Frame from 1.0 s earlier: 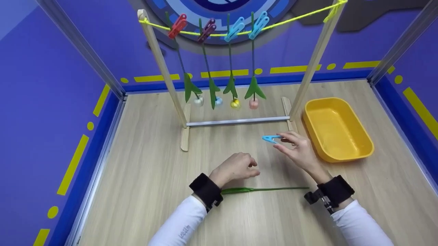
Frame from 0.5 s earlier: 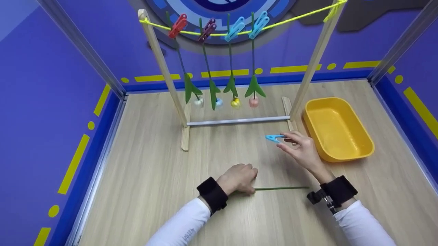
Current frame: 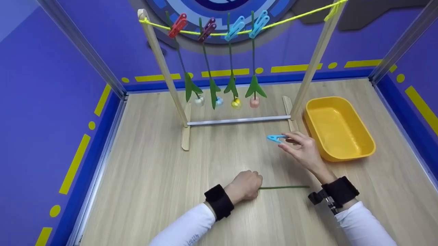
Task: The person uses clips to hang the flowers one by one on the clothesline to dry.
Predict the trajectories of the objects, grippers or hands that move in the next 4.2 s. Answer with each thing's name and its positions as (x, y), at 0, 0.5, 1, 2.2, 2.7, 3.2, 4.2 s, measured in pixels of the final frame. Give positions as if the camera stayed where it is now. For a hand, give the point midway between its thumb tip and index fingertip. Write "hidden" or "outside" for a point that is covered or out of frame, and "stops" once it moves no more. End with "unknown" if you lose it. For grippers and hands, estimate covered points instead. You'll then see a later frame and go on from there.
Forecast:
light blue clothespin: (276, 138) (280, 137) (281, 135) (280, 135) (279, 138) (279, 140) (283, 132)
yellow tulip with green stem: (259, 188) (258, 180) (248, 170) (245, 132) (259, 103) (267, 76) (272, 71)
left hand: (256, 189) (257, 183) (247, 177) (249, 140) (263, 114) (273, 88) (276, 81)
right hand: (283, 142) (286, 141) (288, 139) (287, 139) (286, 141) (286, 144) (291, 137)

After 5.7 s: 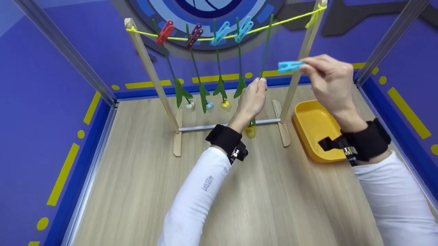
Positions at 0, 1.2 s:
light blue clothespin: (291, 66) (280, 20)
right hand: (302, 67) (293, 11)

